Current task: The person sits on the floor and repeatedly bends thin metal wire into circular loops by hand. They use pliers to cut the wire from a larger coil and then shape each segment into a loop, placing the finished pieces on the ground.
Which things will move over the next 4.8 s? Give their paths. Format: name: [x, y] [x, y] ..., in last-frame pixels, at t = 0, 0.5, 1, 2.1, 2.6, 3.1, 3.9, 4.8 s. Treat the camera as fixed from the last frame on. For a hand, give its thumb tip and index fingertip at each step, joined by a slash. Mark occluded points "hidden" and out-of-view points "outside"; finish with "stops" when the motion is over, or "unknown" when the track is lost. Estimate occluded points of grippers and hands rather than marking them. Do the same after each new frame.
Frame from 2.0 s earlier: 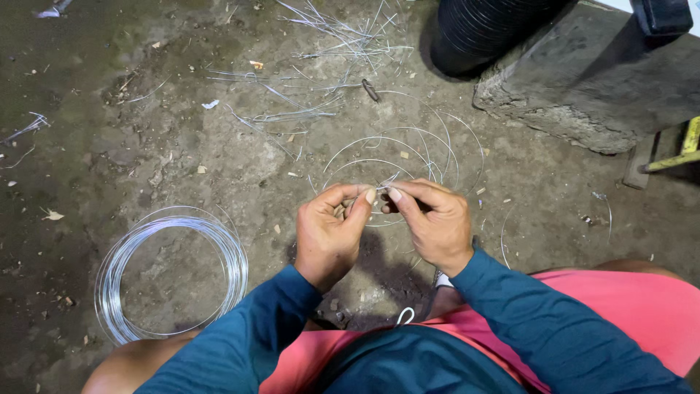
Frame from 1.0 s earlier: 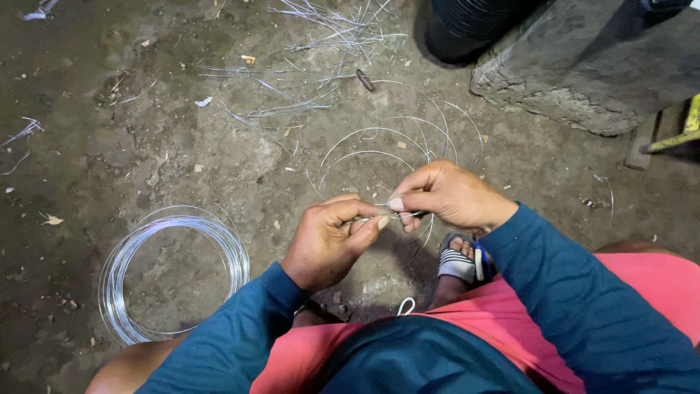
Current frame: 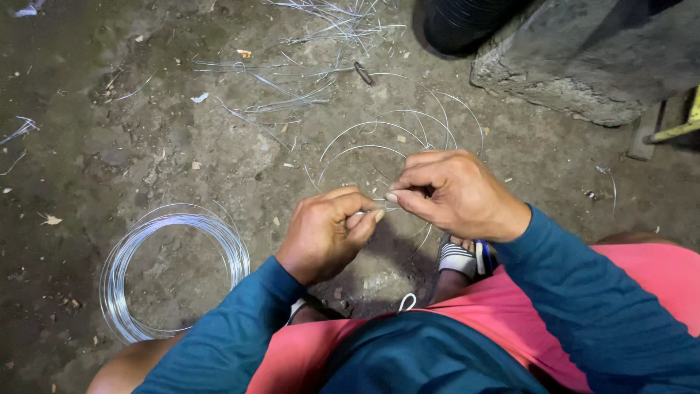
left hand: [374, 216]/[374, 209] [369, 204]/[373, 199] [369, 198]/[364, 196] [372, 207]/[378, 203] [371, 202]/[367, 196] [364, 223]/[368, 208] [372, 213]/[370, 208] [366, 224]/[366, 217]
right hand: [393, 199]/[393, 192] [394, 203]/[384, 206] [389, 200]/[389, 197] [392, 197]/[389, 197] [390, 197]/[382, 198] [392, 197]/[388, 204] [393, 210]/[394, 201] [405, 217]/[400, 197]

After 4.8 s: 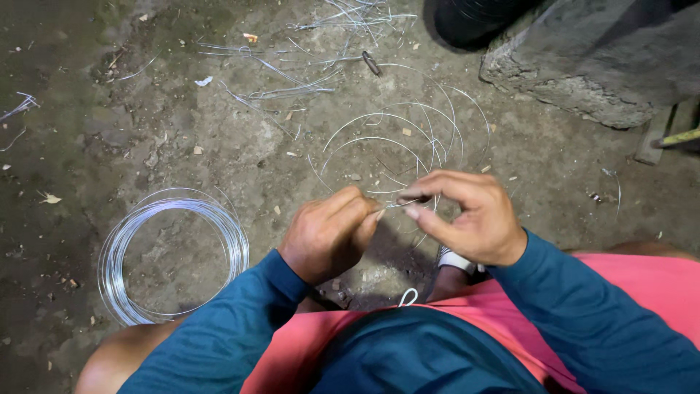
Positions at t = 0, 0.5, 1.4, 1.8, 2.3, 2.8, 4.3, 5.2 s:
twisted bunch of thin wire strands: [389, 205] [385, 209] [390, 220] [385, 212] [397, 225] [395, 222] [343, 199] [340, 193]
left hand: [375, 219]/[375, 211] [374, 228]/[369, 223] [378, 237]/[378, 227] [375, 219]/[375, 212] [387, 240]/[382, 236] [382, 247]/[380, 240] [337, 206]/[338, 197] [324, 200]/[330, 197]
right hand: [414, 213]/[410, 193] [400, 215]/[400, 201] [406, 225]/[397, 225] [396, 223]/[397, 204] [404, 223]/[406, 232] [405, 218]/[403, 230] [473, 182]/[491, 164] [476, 239]/[485, 250]

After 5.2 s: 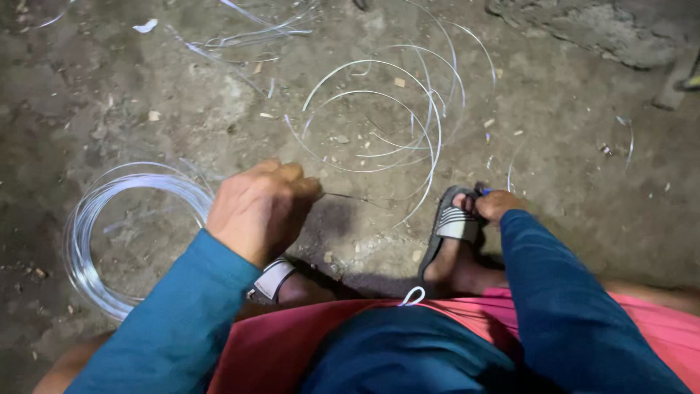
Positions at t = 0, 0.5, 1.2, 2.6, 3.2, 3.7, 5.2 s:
blue-handled pliers: [483, 193] [352, 210] [352, 171] [326, 243] [337, 240] [338, 234] [343, 243]
twisted bunch of thin wire strands: [319, 194] [259, 178] [351, 153] [336, 153] [336, 150] [334, 148] [329, 151]
left hand: [299, 204]/[307, 199] [313, 217]/[312, 217] [338, 213]/[346, 200] [309, 194]/[320, 197] [305, 190]/[325, 195] [300, 217]/[297, 182] [306, 199]/[315, 199]
right hand: [475, 201]/[483, 212] [352, 226]/[348, 204] [347, 163]/[354, 147] [358, 237]/[367, 215] [364, 232]/[377, 222] [366, 226]/[375, 217] [361, 235]/[362, 215]

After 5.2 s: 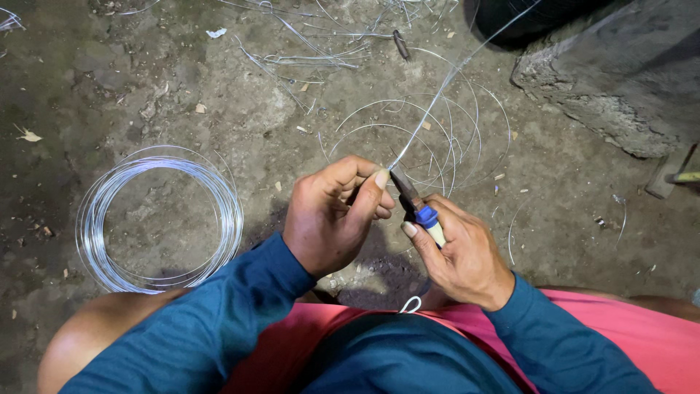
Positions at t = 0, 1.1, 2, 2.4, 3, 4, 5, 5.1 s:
blue-handled pliers: [422, 213] [426, 215] [428, 220] [429, 220] [452, 194] [446, 189] [412, 224] [405, 225]
twisted bunch of thin wire strands: [406, 149] [414, 155] [418, 167] [422, 175] [399, 159] [396, 172] [292, 92] [283, 89]
left hand: [385, 180]/[388, 183] [380, 179]/[398, 188] [383, 188]/[401, 201] [383, 194]/[403, 207] [390, 187]/[405, 185] [396, 202]/[404, 197] [276, 76]/[286, 71] [264, 68]/[275, 63]
right hand: [409, 229]/[412, 213] [407, 227]/[410, 218] [412, 228]/[415, 224] [411, 225]/[410, 205] [419, 217]/[418, 208] [415, 222]/[419, 213] [391, 248]/[391, 242] [383, 248]/[398, 253]

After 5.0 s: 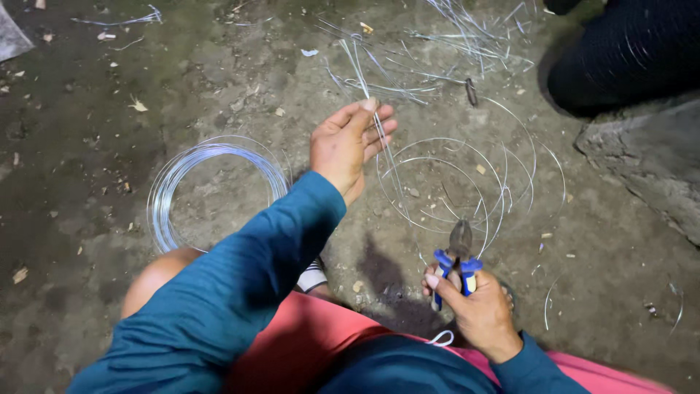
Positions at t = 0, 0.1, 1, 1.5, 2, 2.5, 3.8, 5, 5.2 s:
blue-handled pliers: [457, 263] [450, 262] [465, 233] [478, 233] [478, 237] [469, 263] [445, 294] [452, 262] [435, 275]
twisted bunch of thin wire strands: [377, 123] [371, 119] [419, 148] [455, 194] [455, 198] [448, 217] hidden hidden hidden
left hand: [369, 107]/[377, 105] [361, 100]/[370, 97] [416, 154]/[417, 153] [447, 201]/[448, 200] [447, 206]/[450, 204] [441, 221]/[442, 224] [370, 202]/[389, 170] [401, 293]/[416, 264] [386, 289]/[394, 267]
right hand: [431, 280]/[432, 275] [424, 280]/[437, 288] [456, 247]/[459, 252] [466, 244]/[476, 247] [467, 246]/[476, 249] [466, 269]/[457, 293] [459, 319]/[469, 319] [452, 274]/[457, 270] [440, 288]/[442, 275]

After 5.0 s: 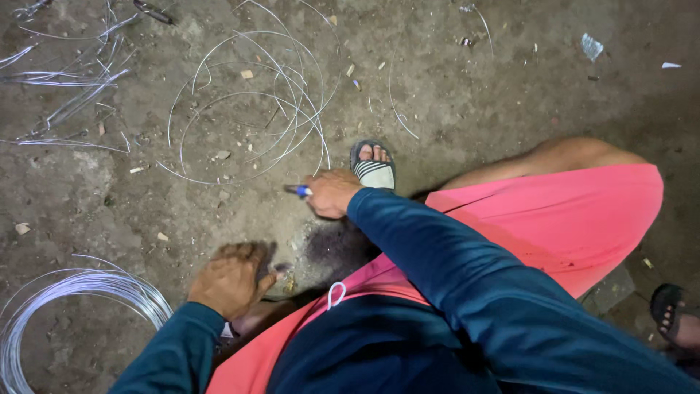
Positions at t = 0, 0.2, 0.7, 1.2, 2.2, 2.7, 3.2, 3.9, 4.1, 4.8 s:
blue-handled pliers: [302, 192] [308, 210] [327, 226] stops
twisted bunch of thin wire strands: hidden hidden hidden hidden [270, 101] outside [12, 140] [148, 130] [184, 135] [52, 101]
short curved wire piece: [394, 107] [394, 107] [394, 107] hidden hidden hidden hidden outside [374, 343] [289, 273]
left hand: [278, 276]/[268, 239] [272, 282]/[261, 256] [274, 283]/[264, 258] [270, 276]/[266, 249] [265, 122]/[261, 101] outside outside [148, 142]/[174, 131] [183, 156]/[203, 134] [57, 116]/[76, 105]
right hand: [310, 202]/[313, 192] [319, 215]/[313, 204] [384, 141]/[396, 131] [399, 136]/[402, 138] [284, 79]/[265, 27] [208, 287]/[196, 286] [342, 229]/[322, 219] [348, 204]/[314, 201] [308, 188]/[282, 186] [292, 172]/[271, 143]

